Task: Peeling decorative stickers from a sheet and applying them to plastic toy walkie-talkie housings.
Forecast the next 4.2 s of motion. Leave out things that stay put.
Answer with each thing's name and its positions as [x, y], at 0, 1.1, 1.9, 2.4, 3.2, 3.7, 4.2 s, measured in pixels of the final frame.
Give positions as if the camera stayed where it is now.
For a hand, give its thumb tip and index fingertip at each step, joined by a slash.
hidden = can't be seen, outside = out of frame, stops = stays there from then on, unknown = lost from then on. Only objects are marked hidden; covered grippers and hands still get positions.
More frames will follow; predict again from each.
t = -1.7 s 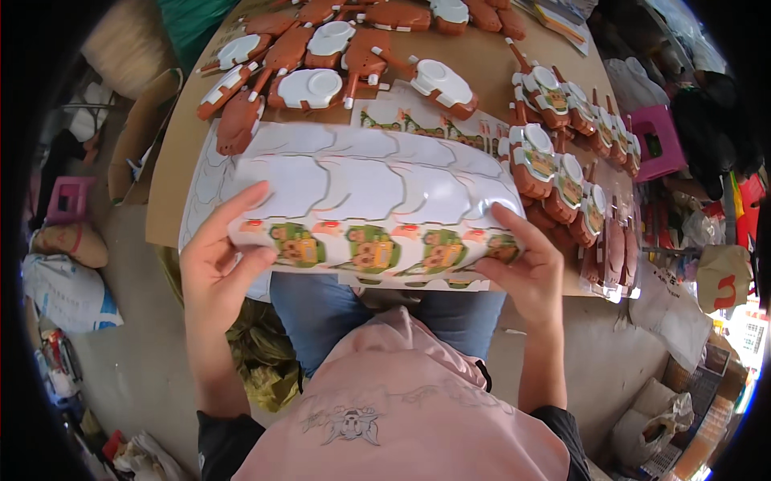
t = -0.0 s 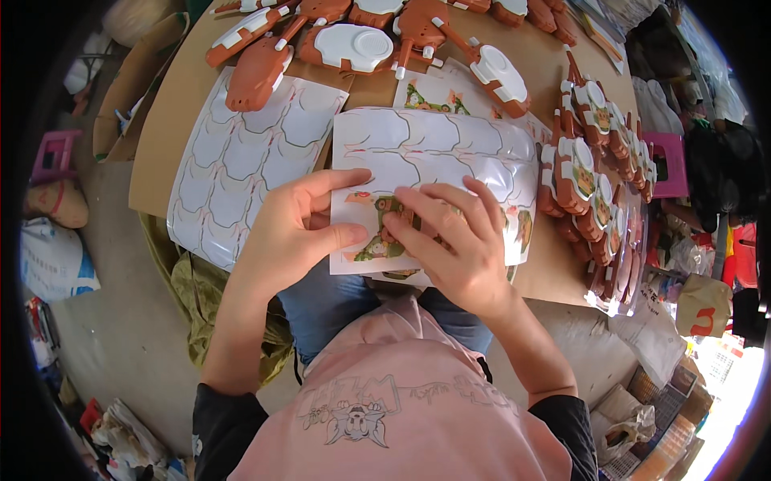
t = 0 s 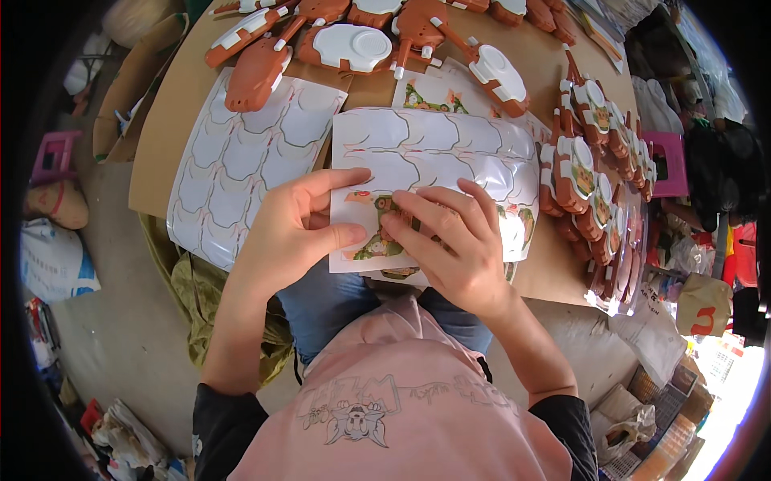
white sticker sheet with green cartoon stickers: [434, 180] [425, 163] [432, 165] [433, 160] stops
brown and white toy walkie-talkie: [498, 78] [498, 78] [498, 78] [498, 78] [502, 71] [431, 163] [428, 214]
green cartoon animal sticker: [383, 228] [377, 217] [394, 233] [388, 230] [561, 13] [530, 65] [465, 226]
green cartoon animal sticker: hidden hidden hidden [448, 225] [437, 201] [454, 203] [474, 206]
green cartoon animal sticker: hidden hidden hidden hidden [483, 201] [497, 204] [511, 208]
left hand: [359, 233]/[369, 183] [348, 214]/[354, 180] [349, 242]/[366, 178] [353, 236]/[368, 173] [344, 213]/[352, 156] [420, 189]/[392, 119] [419, 242]/[404, 225]
right hand: [408, 237]/[396, 211] [404, 222]/[398, 186] [414, 234]/[417, 223] [407, 226]/[413, 217] [490, 92]/[550, 23] [420, 202]/[521, 95] [498, 239]/[500, 223]

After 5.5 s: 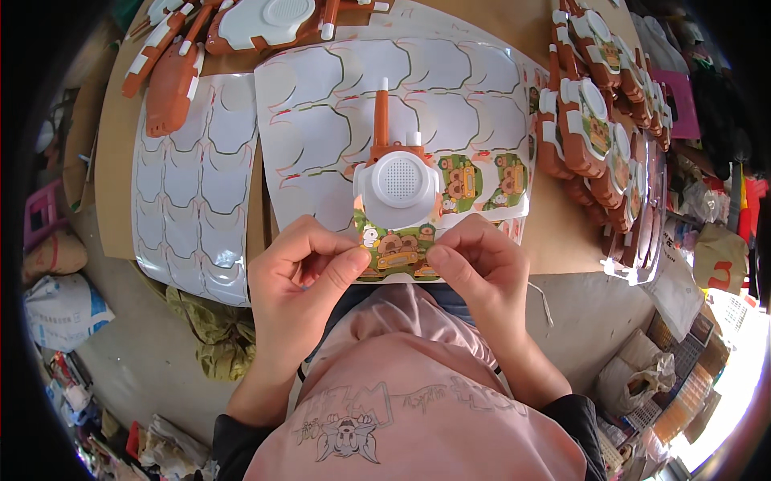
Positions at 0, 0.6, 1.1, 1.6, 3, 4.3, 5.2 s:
green cartoon animal sticker: [396, 248] [401, 234] [401, 233] [401, 231] [400, 229] stops
left hand: [362, 256]/[355, 259] [366, 229]/[351, 240] [366, 226]/[351, 237] [366, 226]/[350, 234] [368, 204]/[349, 225] [368, 200]/[349, 217] [378, 204]/[354, 215]
right hand: [434, 250]/[439, 249] [432, 232]/[438, 234] [429, 226]/[436, 231] [429, 226]/[437, 230] [427, 225]/[437, 230] [429, 221]/[436, 225] [426, 216]/[434, 219]

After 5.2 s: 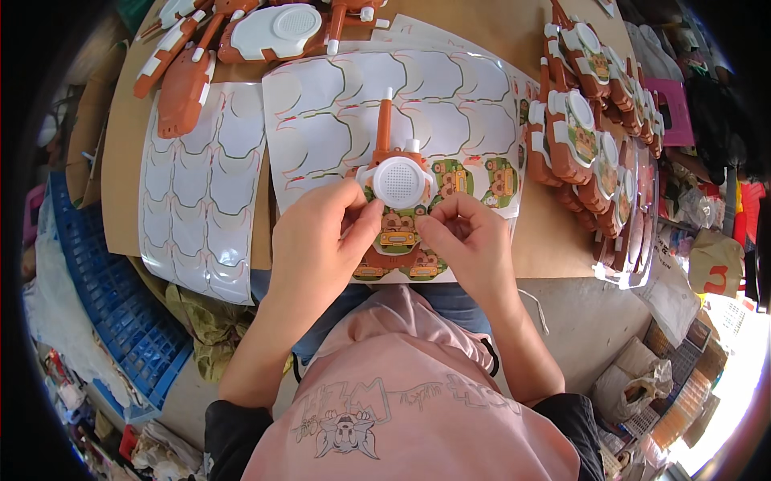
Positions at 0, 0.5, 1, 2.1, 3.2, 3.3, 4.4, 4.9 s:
brown and white toy walkie-talkie: [396, 204] [396, 202] [395, 199] [522, 30] stops
brown and white toy walkie-talkie: hidden outside outside outside outside outside [403, 189] [396, 189]
green cartoon animal sticker: [396, 228] [395, 223] [395, 222] [527, 29] stops
green cartoon animal sticker: [453, 180] [453, 180] [453, 180] [453, 180] [384, 213] [384, 214] outside [430, 171]
green cartoon animal sticker: [501, 180] [501, 180] [501, 180] [501, 180] [454, 166] [454, 165] [460, 178] [460, 178]
left hand: [377, 209]/[354, 218] [386, 245]/[358, 175] [371, 197]/[362, 164] [397, 13]/outside [378, 234]/[357, 122] [379, 234]/[357, 120] [320, 187]/[309, 138] [379, 224]/[361, 193]
right hand: [422, 221]/[429, 224] [411, 234]/[446, 165] [418, 203]/[423, 157] [503, 151]/[498, 118] [407, 211]/[397, 188] [405, 214]/[396, 195] [370, 75]/outside [479, 216]/[470, 174]

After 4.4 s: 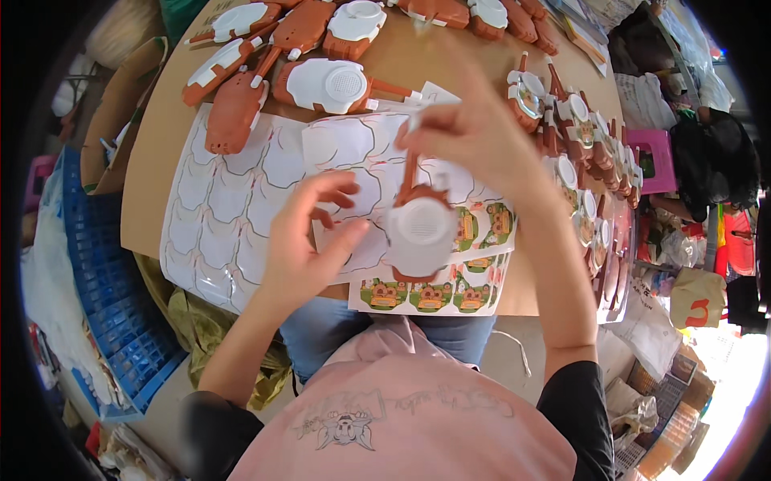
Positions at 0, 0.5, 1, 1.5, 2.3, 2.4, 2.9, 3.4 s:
green cartoon animal sticker: [424, 24] [453, 225] [459, 240] [436, 266] [430, 249] stops
left hand: [354, 224]/[351, 181] [402, 259]/[389, 233] [409, 262]/[423, 203] [417, 283]/[408, 282] [408, 256]/[399, 265] stops
right hand: [411, 141]/[441, 48] [483, 256]/[477, 225] [486, 243]/[484, 226] [464, 272]/[476, 250] [454, 249]/[455, 256] stops

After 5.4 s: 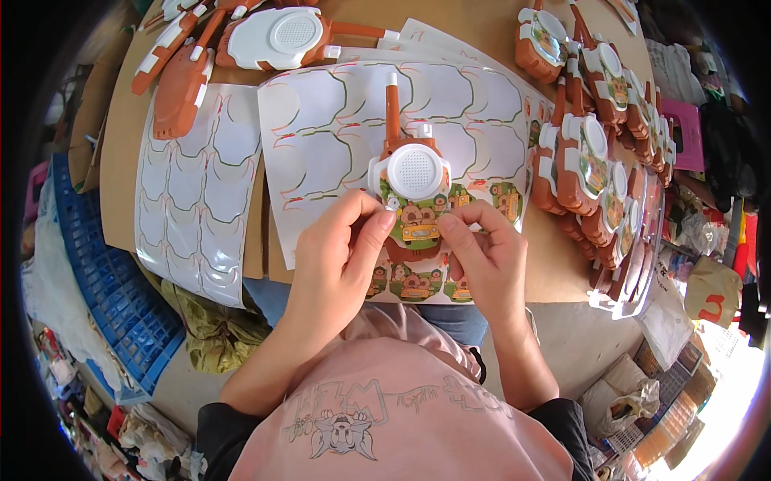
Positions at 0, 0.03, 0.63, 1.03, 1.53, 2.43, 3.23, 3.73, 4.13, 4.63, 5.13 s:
green cartoon animal sticker: [417, 221] [417, 221] [416, 220] [413, 218] [414, 219] [412, 212] [414, 212] [414, 213] [415, 211] [413, 208] [424, 238]
left hand: [389, 217]/[379, 230] [389, 216]/[379, 229] [388, 214]/[377, 227] [385, 214]/[375, 228] [385, 212]/[375, 226] [384, 200]/[371, 216] [376, 191]/[360, 212] [403, 235]/[378, 189] [406, 233]/[373, 201] [405, 227]/[373, 208] [395, 232]/[374, 193]
right hand: [444, 221]/[442, 227] [445, 221]/[442, 227] [441, 223]/[444, 231] [439, 224]/[444, 231] [440, 224]/[443, 232] [428, 224]/[441, 232] [425, 226]/[442, 235] [430, 226]/[445, 234] [429, 222]/[453, 229] [422, 236]/[451, 171] [444, 238]/[472, 184]

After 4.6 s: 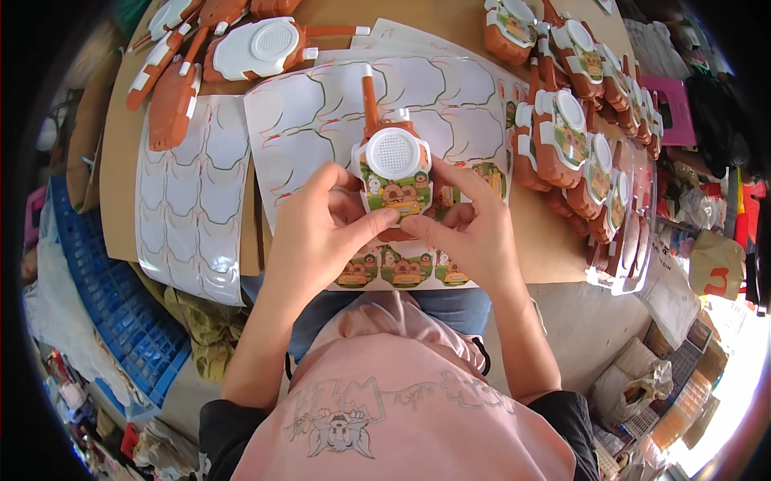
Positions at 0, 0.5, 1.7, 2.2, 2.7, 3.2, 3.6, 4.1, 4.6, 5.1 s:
white sticker sheet with green cartoon stickers: [376, 142] [376, 142] [390, 145] [381, 148] [382, 146] [393, 149] [384, 143] [383, 157] stops
brown and white toy walkie-talkie: [395, 178] [405, 189] [524, 24] stops
brown and white toy walkie-talkie: [254, 49] [254, 49] [254, 49] [254, 49] [254, 49] [254, 49] [254, 49] [288, 39] [372, 168] [372, 168]
brown and white toy walkie-talkie: [173, 106] [173, 106] [173, 106] [173, 106] [173, 106] [173, 106] [173, 106] [173, 106] [202, 163] [292, 192]
green cartoon animal sticker: [398, 196] [407, 219] [535, 32] stops
green cartoon animal sticker: hidden hidden [446, 196] [431, 195] [428, 200] [432, 221] outside outside [406, 116] hidden
left hand: [392, 215]/[361, 200] [380, 217]/[358, 183] [453, 43]/[434, 14] [394, 178]/[395, 146] [391, 191]/[394, 160] [406, 235]/[395, 133] [413, 235]/[397, 136] [264, 160]/[221, 116] [154, 181]/[181, 169] [218, 204]/[203, 189]
right hand: [410, 224]/[434, 159] [429, 220]/[452, 167] [481, 199]/[484, 164] [432, 176]/[431, 155] [443, 193]/[434, 173] [447, 215]/[442, 203] [333, 65]/outside [293, 65]/outside [421, 203]/[411, 158] [686, 185]/[698, 173]

